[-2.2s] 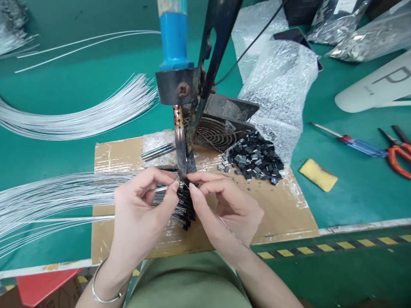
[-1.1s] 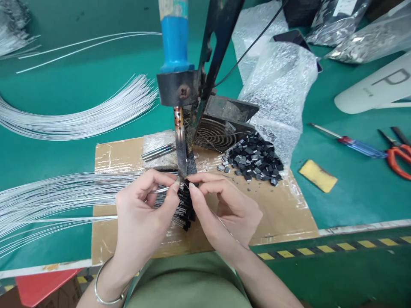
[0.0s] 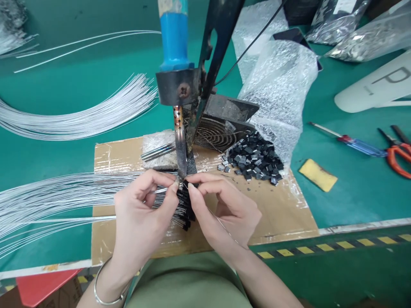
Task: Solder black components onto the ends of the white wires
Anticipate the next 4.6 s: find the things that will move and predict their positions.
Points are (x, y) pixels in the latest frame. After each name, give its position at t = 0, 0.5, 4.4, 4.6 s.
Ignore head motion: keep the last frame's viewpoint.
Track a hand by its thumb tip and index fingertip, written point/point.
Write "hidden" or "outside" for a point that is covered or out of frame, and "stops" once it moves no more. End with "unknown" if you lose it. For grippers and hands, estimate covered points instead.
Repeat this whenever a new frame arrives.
small bunch of white wires: hidden hidden (0, 157) outside
left hand: (177, 185)/(177, 191) (178, 185)/(178, 192) (35, 119)/(45, 127) (37, 226)/(26, 243)

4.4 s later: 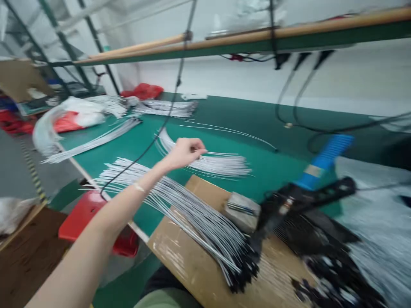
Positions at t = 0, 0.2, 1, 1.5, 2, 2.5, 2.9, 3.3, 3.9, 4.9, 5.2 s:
small bunch of white wires: (186, 156) (167, 186) (194, 204) (194, 207) (198, 214) (209, 216) (208, 215) (208, 215) (207, 215) (211, 217) (211, 217)
left hand: (212, 153)/(208, 156) (199, 191)/(190, 194) (218, 240)/(209, 242) (225, 248)/(223, 247) (252, 266)/(243, 272) (253, 259)/(245, 264) (252, 259)/(244, 265) (252, 262)/(243, 268) (253, 261)/(242, 267) (251, 261)/(248, 265) (253, 261)/(250, 266)

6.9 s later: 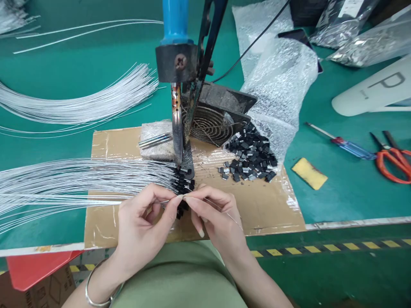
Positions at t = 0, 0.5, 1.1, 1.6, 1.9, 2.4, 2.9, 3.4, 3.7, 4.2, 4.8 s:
small bunch of white wires: (103, 201) (103, 201) (106, 203) (105, 202) (105, 201) (103, 200) (106, 199) (107, 198) (108, 197) stops
thin silver solder wire: (223, 211) (223, 211) (226, 210) (261, 216) (260, 220) (262, 217) (228, 213) (226, 214) (230, 210) (229, 209) (226, 209)
small black component: hidden hidden (225, 175) (224, 175) (222, 177) (222, 178) (183, 192) (184, 192) (182, 190) (183, 186) (185, 186)
left hand: (175, 199)/(175, 204) (175, 199)/(175, 204) (176, 197)/(175, 203) (172, 194)/(174, 197) (174, 193)/(174, 195) (173, 189)/(171, 194) (174, 196)/(173, 201) (177, 195)/(175, 201) (176, 192)/(175, 199) (178, 190)/(177, 194) (181, 191)/(180, 198)
right hand: (188, 198)/(187, 203) (189, 198)/(186, 202) (191, 198)/(184, 198) (227, 175)/(228, 177) (226, 180)/(227, 179) (223, 182)/(218, 182) (184, 195)/(183, 197) (187, 195)/(185, 200) (193, 190)/(193, 190) (193, 187)/(191, 188) (189, 187)/(185, 188)

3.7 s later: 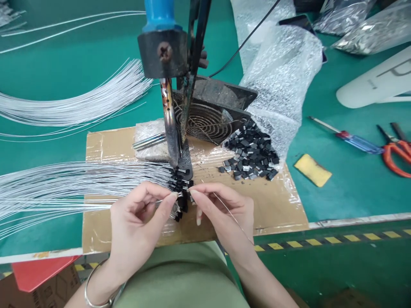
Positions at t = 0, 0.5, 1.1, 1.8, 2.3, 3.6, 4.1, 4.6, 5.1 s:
small bunch of white wires: (100, 204) (101, 204) (103, 203) (102, 202) (99, 202) (90, 201) stops
thin silver solder wire: (230, 213) (229, 213) (226, 213) (220, 207) (221, 214) (225, 203) (225, 203) (223, 206) (221, 206)
small black component: (179, 194) (179, 191) (181, 191) (177, 180) (175, 173) (172, 169) stops
left hand: (173, 195)/(172, 203) (175, 193)/(174, 198) (178, 194)/(177, 202) (174, 184)/(173, 190) (173, 179)/(172, 184) (170, 171)/(167, 176) stops
right hand: (191, 193)/(191, 193) (191, 190)/(188, 190) (186, 190)/(182, 191) (210, 188)/(202, 176) (194, 191)/(199, 199) (192, 180)/(200, 191) stops

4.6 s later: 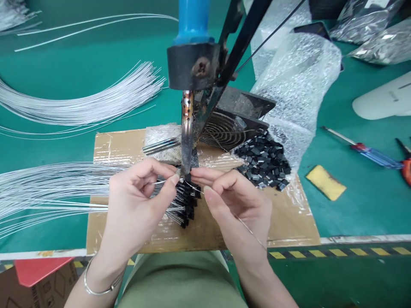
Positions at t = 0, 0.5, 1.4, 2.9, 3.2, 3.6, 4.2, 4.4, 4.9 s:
thin silver solder wire: (238, 218) (235, 218) (234, 221) (232, 222) stops

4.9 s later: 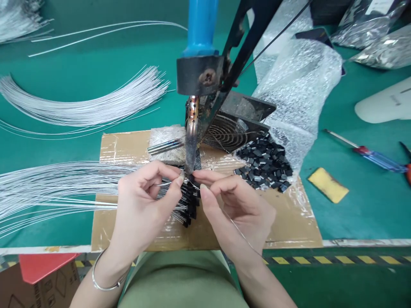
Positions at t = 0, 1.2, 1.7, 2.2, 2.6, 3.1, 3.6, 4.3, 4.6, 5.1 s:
thin silver solder wire: (231, 220) (230, 221) (229, 222) (230, 222) (230, 222) (240, 226) (321, 239) (307, 234) (302, 231) (243, 224)
left hand: (182, 179)/(181, 184) (182, 181)/(182, 186) (182, 180)/(182, 186) (181, 181)/(180, 186) (181, 181)/(181, 186) (180, 185)/(179, 189) (175, 194)/(173, 200) (176, 199)/(174, 205) (174, 198)/(173, 203) (180, 184)/(176, 187)
right hand: (201, 190)/(208, 200) (199, 191)/(203, 200) (199, 192)/(202, 198) (198, 192)/(201, 198) (198, 192)/(201, 197) (208, 188)/(212, 194) (337, 182)/(277, 173) (312, 188)/(259, 183) (294, 185)/(258, 181) (218, 191)/(217, 208)

